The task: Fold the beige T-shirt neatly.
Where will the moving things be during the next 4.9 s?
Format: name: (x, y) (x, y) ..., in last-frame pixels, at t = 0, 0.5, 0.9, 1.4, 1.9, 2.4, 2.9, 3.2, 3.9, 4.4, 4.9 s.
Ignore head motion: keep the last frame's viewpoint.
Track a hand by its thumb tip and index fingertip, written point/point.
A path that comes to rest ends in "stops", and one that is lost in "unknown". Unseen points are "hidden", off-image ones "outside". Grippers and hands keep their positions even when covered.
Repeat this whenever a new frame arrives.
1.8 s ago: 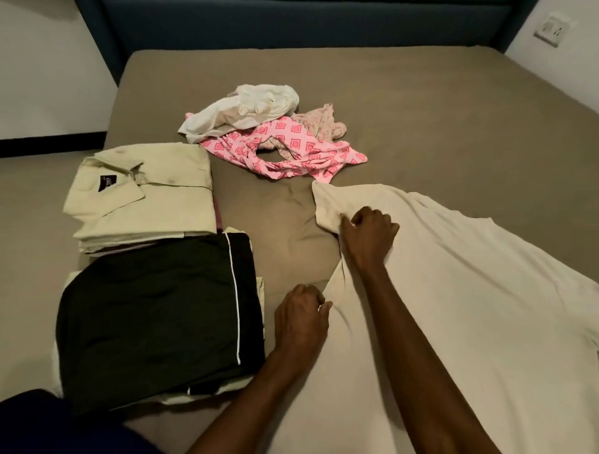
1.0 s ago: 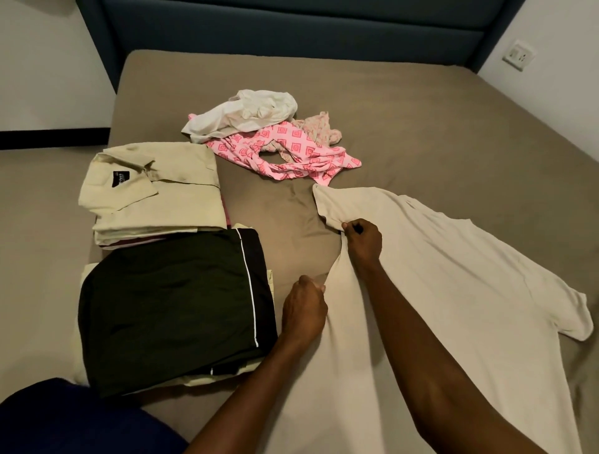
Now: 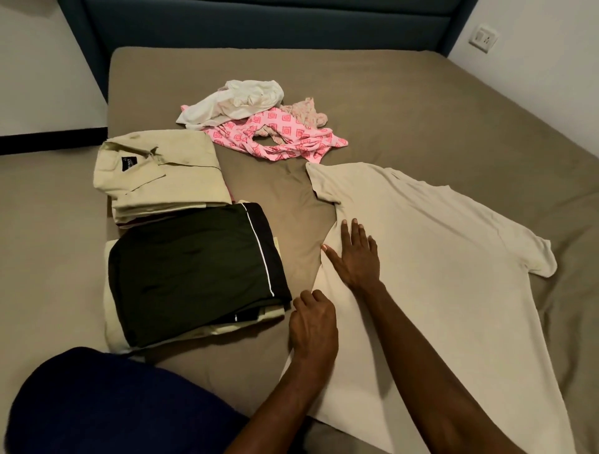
beige T-shirt: (431, 300) (427, 306) (427, 310) (429, 323) (430, 332) (426, 335) (428, 333) (430, 337) (434, 341) (422, 301) (409, 277)
left hand: (328, 345)/(322, 326) (308, 302)/(299, 303) (325, 322)/(300, 312) (306, 362)/(292, 350) (281, 406)/(277, 380) (311, 383)/(282, 378) (296, 411)/(276, 389) (281, 411)/(274, 391) (310, 380)/(279, 384) (312, 332)/(290, 342) (309, 341)/(297, 335)
right hand: (326, 245)/(347, 223) (324, 247)/(348, 224) (321, 252)/(347, 233) (306, 323)/(336, 295) (314, 371)/(357, 337) (481, 417)/(518, 424) outside outside/(530, 444) (414, 378)/(452, 354) (334, 225)/(336, 204) (332, 192)/(337, 193)

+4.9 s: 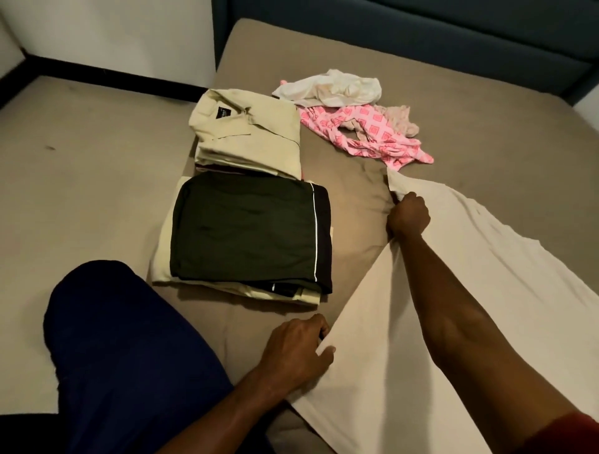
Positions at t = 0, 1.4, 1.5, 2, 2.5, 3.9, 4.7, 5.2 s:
beige T-shirt: (468, 318) (511, 382) (505, 379) (539, 390) (523, 348) (537, 320) (538, 323) (535, 332)
left hand: (336, 341)/(325, 330) (458, 424)/(425, 389) (424, 399)/(392, 372) outside/(365, 452) (443, 263)/(437, 260) (488, 208)/(487, 207) (537, 257)/(541, 257) (516, 264)/(521, 249)
right hand: (403, 202)/(408, 205) (523, 287)/(552, 285) (511, 281)/(536, 278) (458, 271)/(477, 264) (498, 264)/(505, 262) (517, 269)/(526, 267) (521, 279)/(534, 284) (539, 290)/(541, 290)

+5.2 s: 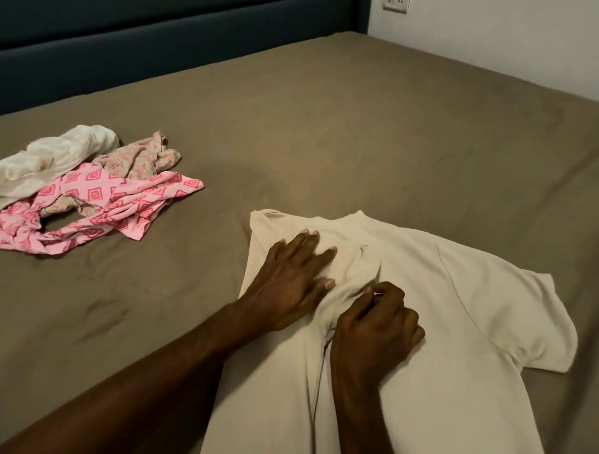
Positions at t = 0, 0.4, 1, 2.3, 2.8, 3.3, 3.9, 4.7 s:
beige T-shirt: (398, 374) (395, 394) outside outside outside outside outside outside
left hand: (329, 279)/(332, 247) (325, 303)/(318, 249) outside outside outside unknown
right hand: (376, 296)/(378, 294) (379, 300)/(378, 293) (391, 328)/(376, 305) outside unknown

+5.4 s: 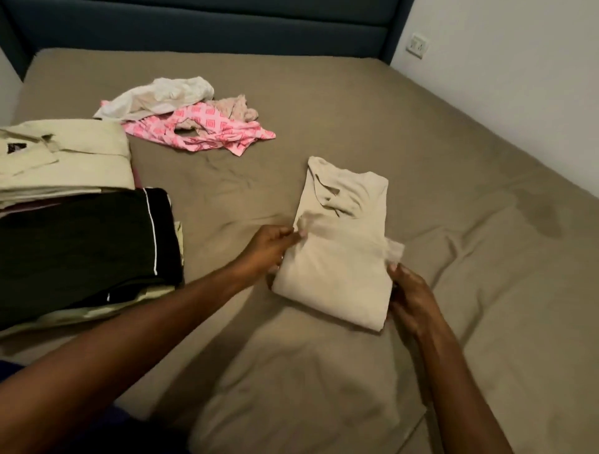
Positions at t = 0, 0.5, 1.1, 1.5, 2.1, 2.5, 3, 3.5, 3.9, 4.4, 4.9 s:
beige T-shirt: (342, 248) (337, 236) (307, 269) (285, 308) (283, 309) (276, 307) (279, 311) (284, 309) (305, 258) (319, 241) (314, 243)
left hand: (308, 230)/(299, 249) (290, 259)/(290, 261) (244, 309)/(235, 315) (201, 354)/(202, 360) (209, 319)/(209, 322) (202, 331)/(201, 328) (196, 328)/(200, 305) (220, 334)/(242, 301) (245, 266)/(257, 270) (282, 223)/(285, 234) (270, 238)/(272, 245)
right hand: (384, 266)/(373, 269) (371, 298)/(372, 293) (348, 353)/(347, 352) (327, 423)/(320, 427) (288, 264)/(300, 254) (297, 271)/(296, 266) (292, 266)/(291, 256) (325, 380)/(323, 351) (352, 306)/(343, 282) (359, 259)/(353, 267) (350, 272)/(360, 265)

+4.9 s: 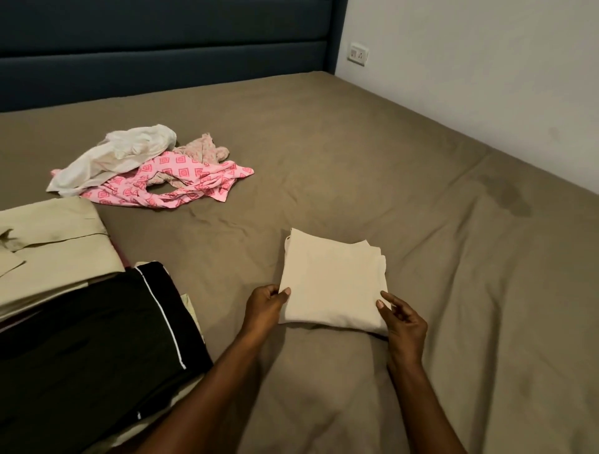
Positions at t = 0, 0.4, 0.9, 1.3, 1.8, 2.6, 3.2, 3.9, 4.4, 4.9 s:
beige T-shirt: (334, 283) (323, 355) (317, 398) (308, 390) (314, 388) (325, 373) (316, 383) (326, 379) (321, 379) (195, 315)
left hand: (290, 289)/(292, 294) (260, 363)/(258, 351) (251, 398)/(237, 384) (292, 364)/(285, 327) outside/(277, 420) (255, 318)/(246, 285) (301, 393)/(280, 348) (276, 357)/(268, 363) (273, 348)/(265, 332) (163, 287)/(157, 273)
right hand: (377, 304)/(384, 294) (384, 385)/(385, 365) (387, 415)/(395, 394) (323, 356)/(334, 321) outside/(305, 403) (359, 329)/(350, 324) (330, 355)/(326, 323) (354, 323)/(357, 333) (344, 328)/(332, 316) (250, 273)/(244, 258)

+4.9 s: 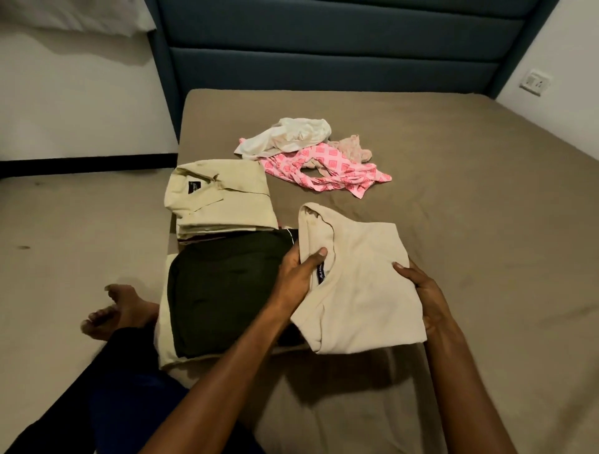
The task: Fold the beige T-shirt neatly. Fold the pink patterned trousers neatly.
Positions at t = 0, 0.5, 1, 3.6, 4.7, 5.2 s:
beige T-shirt: (358, 283) (237, 185) (221, 182) (223, 193) stops
pink patterned trousers: (326, 168) (326, 168) (326, 168) (398, 254) (397, 313) (407, 332)
left hand: (326, 252)/(322, 239) (207, 166)/(207, 158) (192, 168)/(191, 166) (400, 305)/(371, 284) (397, 429)/(382, 391) (377, 451)/(374, 420)
right hand: (391, 268)/(385, 254) (271, 180)/(272, 170) (253, 175)/(254, 172) (522, 167)/(498, 147) (481, 395)/(484, 372) (518, 452)/(503, 420)

